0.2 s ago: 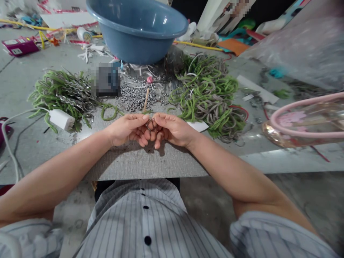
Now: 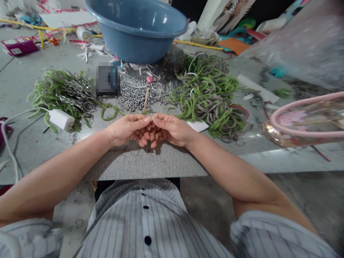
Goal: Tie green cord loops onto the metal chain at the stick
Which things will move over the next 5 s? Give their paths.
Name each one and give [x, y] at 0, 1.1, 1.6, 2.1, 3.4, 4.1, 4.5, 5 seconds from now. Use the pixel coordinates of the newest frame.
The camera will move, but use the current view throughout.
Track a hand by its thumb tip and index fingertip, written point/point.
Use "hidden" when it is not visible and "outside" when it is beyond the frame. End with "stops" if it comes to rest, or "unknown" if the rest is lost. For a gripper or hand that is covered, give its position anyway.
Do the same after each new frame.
left hand: [155, 119]/[148, 132] [157, 119]/[149, 133] [152, 121]/[150, 125] [148, 124]/[146, 128] [141, 126]/[141, 127] [151, 122]/[143, 130] [154, 124]/[146, 132] [157, 123]/[147, 134]
right hand: [151, 119]/[152, 128] [154, 120]/[155, 129] [151, 118]/[157, 127] [149, 122]/[151, 123] [150, 128]/[143, 123] [149, 121]/[150, 117] [149, 125]/[152, 125] [152, 122]/[152, 129]

